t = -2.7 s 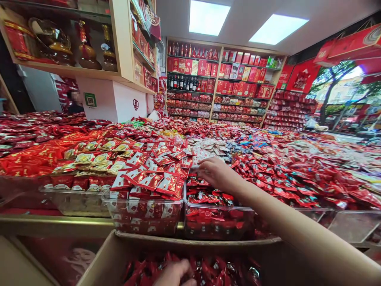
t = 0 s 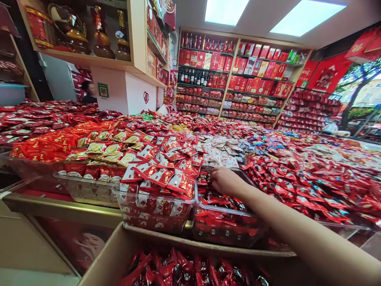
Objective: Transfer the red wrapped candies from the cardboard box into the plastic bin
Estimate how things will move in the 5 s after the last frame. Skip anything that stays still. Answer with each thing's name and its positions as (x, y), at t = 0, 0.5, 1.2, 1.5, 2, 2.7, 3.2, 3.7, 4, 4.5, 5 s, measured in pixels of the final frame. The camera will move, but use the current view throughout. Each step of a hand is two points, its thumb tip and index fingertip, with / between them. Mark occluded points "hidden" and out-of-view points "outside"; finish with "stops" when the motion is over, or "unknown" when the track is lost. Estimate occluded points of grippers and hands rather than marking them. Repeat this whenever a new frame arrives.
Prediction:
red and black wrapped candy: hidden hidden outside (208, 278) (215, 272) outside (221, 272) (248, 202) hidden hidden hidden
right hand: (215, 181)/(214, 184) (220, 172)/(214, 172) (215, 181)/(211, 182) (222, 176)/(218, 175) (227, 281)/(228, 282) outside/(226, 279) (232, 283)/(231, 270) (252, 218)/(251, 197) (211, 191)/(210, 175) (202, 192)/(204, 180) unknown

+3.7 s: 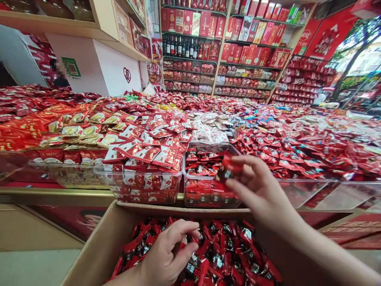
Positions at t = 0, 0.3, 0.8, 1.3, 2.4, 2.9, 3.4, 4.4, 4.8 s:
red and black wrapped candy: hidden hidden hidden hidden (194, 230) (203, 230) (206, 162) hidden hidden
left hand: (192, 246)/(198, 227) (192, 249)/(202, 238) (194, 252)/(205, 247) unknown
right hand: (231, 182)/(231, 164) (198, 165)/(196, 151) (189, 168)/(191, 156) unknown

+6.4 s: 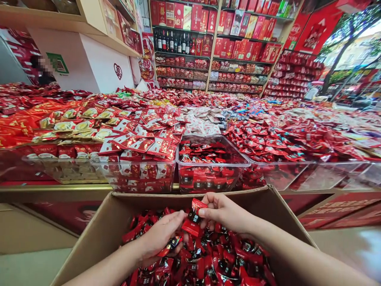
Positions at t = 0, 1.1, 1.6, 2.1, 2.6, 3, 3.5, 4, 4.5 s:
red and black wrapped candy: (195, 217) (198, 230) (201, 158) hidden hidden hidden hidden hidden hidden
red and black wrapped candy: hidden hidden hidden hidden hidden (184, 239) (186, 239) (182, 224) (227, 154)
left hand: (189, 214)/(195, 224) (194, 241)/(195, 244) (191, 239)/(191, 244) (191, 241)/(191, 244) (184, 216)/(187, 224) (191, 221)/(189, 217) (190, 220)/(188, 216) (177, 206)/(176, 200) (173, 208)/(172, 195)
right hand: (198, 212)/(203, 213) (201, 237)/(200, 233) (205, 160)/(203, 160) (198, 173)/(197, 173) (202, 157)/(204, 159) (185, 243)/(187, 223) (185, 247)/(186, 225) (188, 227)/(190, 229) (231, 149)/(224, 149)

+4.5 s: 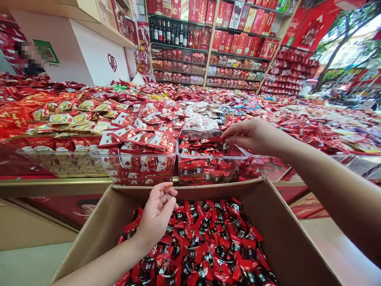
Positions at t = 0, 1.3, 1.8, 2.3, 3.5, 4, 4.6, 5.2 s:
red and black wrapped candy: hidden hidden hidden hidden (195, 205) (232, 139) hidden hidden
left hand: (173, 197)/(172, 185) (175, 201)/(177, 192) (175, 269)/(179, 256) (181, 249)/(184, 234) (189, 212)/(188, 196) (182, 205)/(183, 192) stops
right hand: (229, 141)/(222, 141) (214, 155)/(212, 157) (205, 271)/(188, 247) (196, 241)/(192, 244) (199, 206)/(199, 195) (244, 137)/(236, 132) (229, 156)/(224, 158) (226, 167)/(222, 164)

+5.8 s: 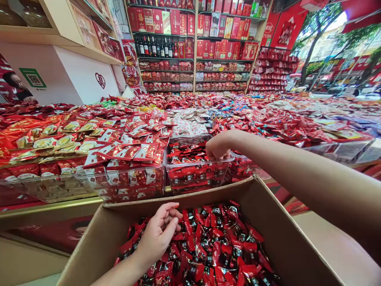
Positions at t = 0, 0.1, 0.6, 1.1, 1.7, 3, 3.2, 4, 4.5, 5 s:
left hand: (178, 218)/(179, 206) (178, 218)/(180, 208) (183, 215)/(193, 210) (206, 163)/(207, 164) (213, 161)/(209, 170) (202, 171)/(202, 169) (200, 173)/(201, 170) (204, 173)/(203, 169) (202, 171)/(201, 170) (196, 172)/(196, 170)
right hand: (219, 170)/(216, 166) (216, 172)/(214, 168) (213, 172)/(211, 169) (216, 162)/(210, 168) (219, 167)/(212, 167) (216, 169)/(212, 163) (215, 165)/(211, 164) (215, 165)/(210, 165) (216, 162)/(208, 164) (209, 164)/(203, 165)

